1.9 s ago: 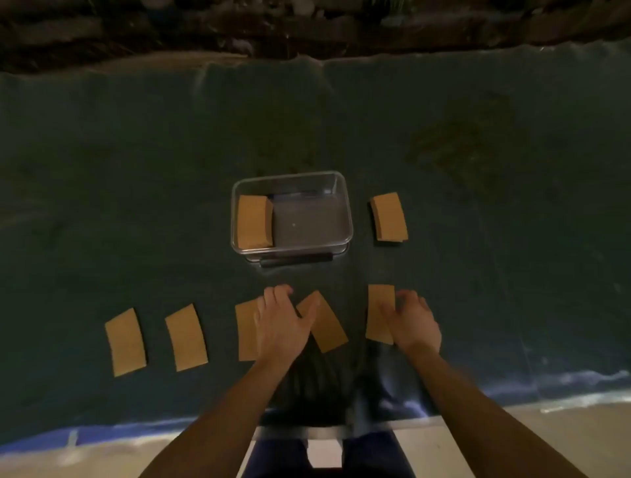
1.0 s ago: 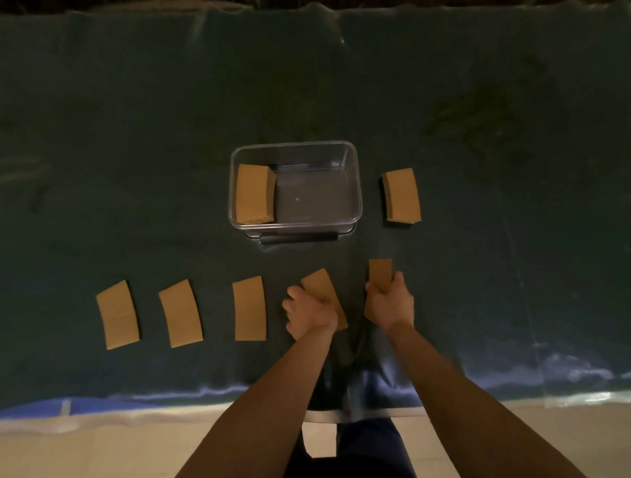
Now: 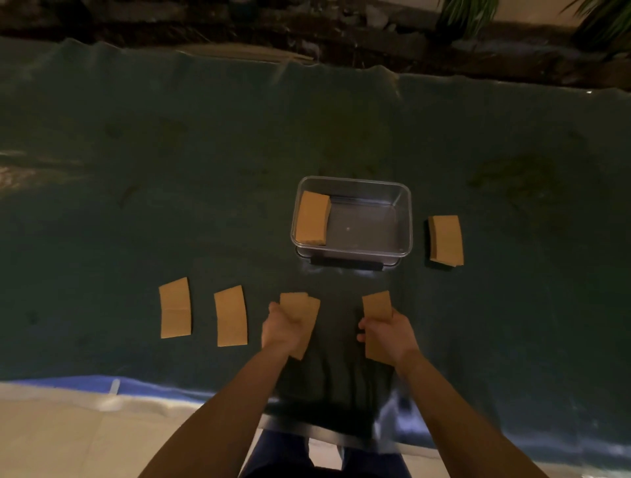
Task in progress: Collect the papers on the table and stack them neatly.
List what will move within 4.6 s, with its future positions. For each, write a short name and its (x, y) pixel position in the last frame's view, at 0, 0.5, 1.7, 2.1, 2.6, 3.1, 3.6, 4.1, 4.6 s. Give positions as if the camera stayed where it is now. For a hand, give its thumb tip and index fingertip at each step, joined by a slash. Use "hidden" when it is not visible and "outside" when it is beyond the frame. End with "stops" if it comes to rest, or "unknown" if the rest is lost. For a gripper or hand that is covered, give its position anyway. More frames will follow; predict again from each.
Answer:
brown paper sleeve: (379, 326) (355, 333) (370, 312) (405, 328) (393, 323) (303, 299) (286, 301) (283, 299) (280, 293)
brown paper sleeve: (294, 317) (231, 315) hidden hidden hidden hidden hidden hidden hidden
brown paper sleeve: (175, 309) (175, 309) (175, 309) (175, 309) (175, 309) (175, 309) (179, 308) (211, 297) (282, 292)
left hand: (289, 321)/(269, 305) (224, 323)/(216, 313) (379, 327)/(355, 258) (398, 369)/(427, 282) (390, 371)/(416, 271) (302, 340)/(324, 255) (198, 297)/(161, 281) (195, 289)/(200, 287) (272, 279)/(263, 284)
right hand: (362, 325)/(366, 319) (339, 328)/(342, 323) (356, 297)/(343, 299) (391, 305)/(373, 305) (398, 267)/(362, 281) (309, 255)/(291, 270) (300, 261)/(278, 272) (297, 259)/(279, 265) (294, 254)/(271, 270)

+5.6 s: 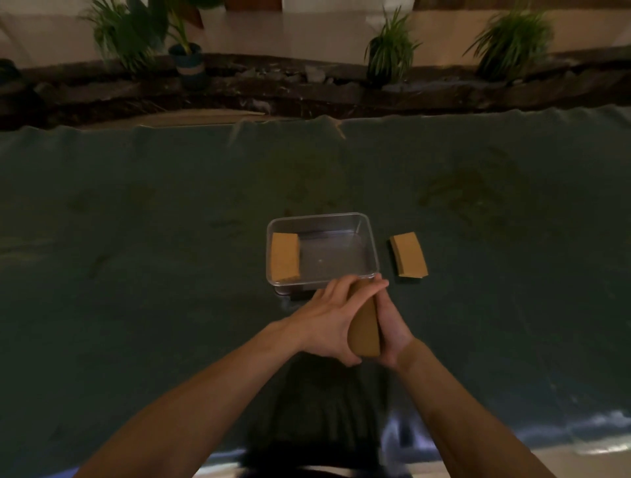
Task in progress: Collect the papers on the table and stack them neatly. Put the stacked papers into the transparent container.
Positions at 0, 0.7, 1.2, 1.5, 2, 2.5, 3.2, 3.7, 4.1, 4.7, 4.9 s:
brown paper sleeve: (364, 320) (457, 287) (439, 273) (431, 260) (418, 254) (407, 251) hidden hidden hidden hidden hidden
stack of brown paper sleeves: (409, 255) (409, 255) (409, 255) (409, 255) (409, 255) (409, 255) (407, 253) (424, 261) (426, 271) (327, 330) (287, 347)
left hand: (364, 359)/(392, 277) (458, 322)/(480, 250) (445, 307)/(457, 236) (426, 249)/(399, 234) (408, 250)/(404, 250) (398, 247)/(391, 249) (406, 249)/(383, 245) (427, 255)/(409, 256) (425, 288)/(417, 261) (320, 353)/(315, 318) (280, 370)/(277, 336)
right hand: (376, 275)/(345, 290) (467, 261)/(441, 271) (443, 268)/(436, 269) (441, 259)/(436, 260) (428, 250)/(425, 252) (419, 245)/(418, 247) (411, 253)/(414, 253) (429, 265)/(425, 260) (428, 292)/(424, 266) (330, 355)/(332, 324) (286, 368)/(294, 339)

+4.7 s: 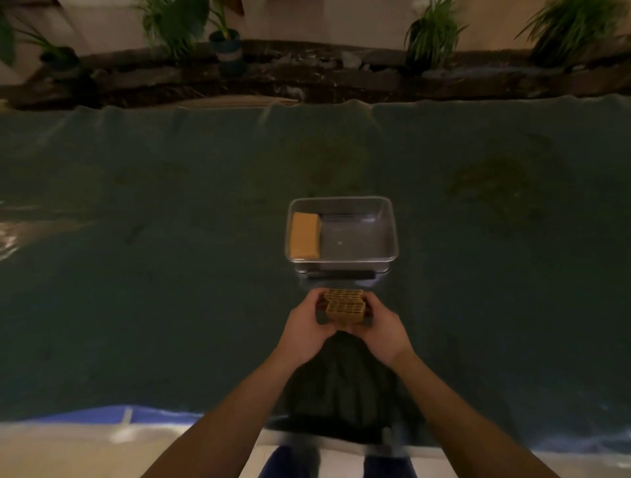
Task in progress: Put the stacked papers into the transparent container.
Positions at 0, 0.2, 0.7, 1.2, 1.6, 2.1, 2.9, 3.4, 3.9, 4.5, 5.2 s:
stack of brown paper sleeves: (345, 306) (301, 320) (283, 321) (283, 324) (269, 317) (261, 323) (267, 318) (259, 323) (262, 325) (254, 325) (257, 327)
left hand: (337, 327)/(334, 294) (297, 339)/(297, 308) (293, 337)/(287, 308) (289, 342)/(286, 318) (283, 342)/(289, 323) (261, 328)/(247, 299) (233, 307)/(231, 291) (224, 308)/(234, 301) (238, 312)/(247, 304) (239, 319)/(226, 297) (259, 353)/(252, 312)
right hand: (346, 330)/(351, 301) (303, 338)/(312, 312) (289, 337)/(295, 315) (287, 335)/(292, 317) (280, 335)/(289, 306) (281, 338)/(280, 309) (272, 332)/(275, 306) (265, 338)/(269, 313) stops

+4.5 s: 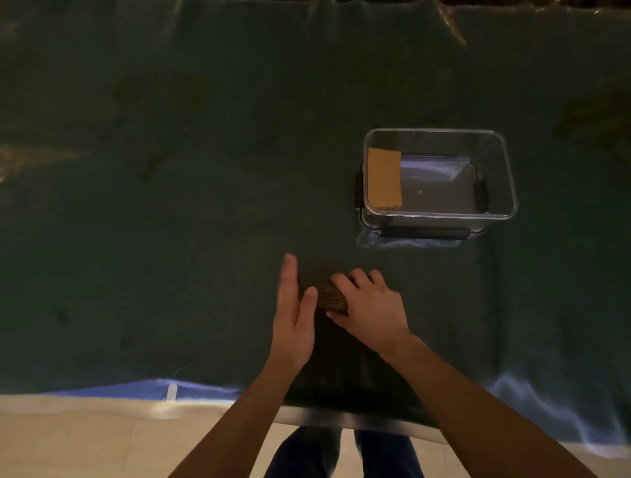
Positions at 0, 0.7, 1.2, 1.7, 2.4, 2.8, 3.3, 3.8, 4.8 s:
stack of brown paper sleeves: (333, 297) (334, 298) (335, 298) (348, 299) (345, 297) (345, 298) (339, 294) (400, 239) (564, 144)
left hand: (310, 287)/(286, 256) (329, 327)/(323, 277) (320, 323)/(324, 278) (324, 313)/(325, 281) (325, 312)/(327, 281) (324, 315)/(324, 284) (322, 310)/(326, 279) (388, 236)/(383, 233) (570, 131)/(530, 141)
right hand: (329, 312)/(333, 279) (329, 311)/(338, 281) (330, 312)/(339, 280) (365, 316)/(367, 283) (358, 311)/(367, 284) (351, 321)/(351, 274) (342, 311)/(343, 278) (396, 240)/(402, 230) (604, 121)/(560, 143)

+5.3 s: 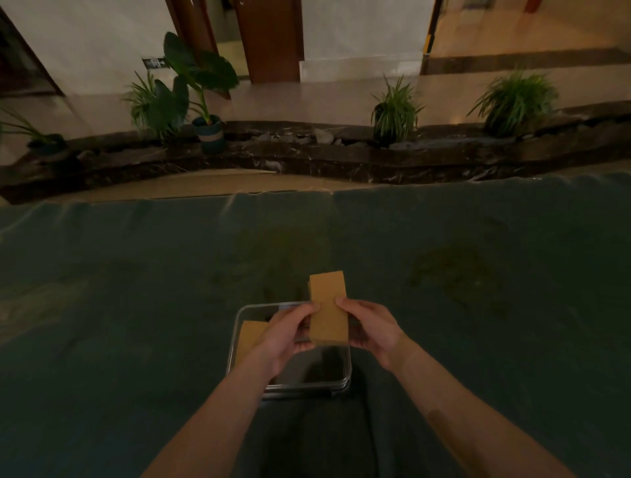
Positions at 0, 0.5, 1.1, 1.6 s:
stack of brown paper sleeves: (328, 307) (322, 307) (321, 342) (331, 344)
left hand: (320, 305)/(320, 308) (316, 303)/(312, 306) (316, 337)/(313, 337) (325, 341)/(324, 341)
right hand: (335, 300)/(335, 305) (331, 297)/(331, 304) (344, 324)/(344, 322) (344, 322)/(344, 321)

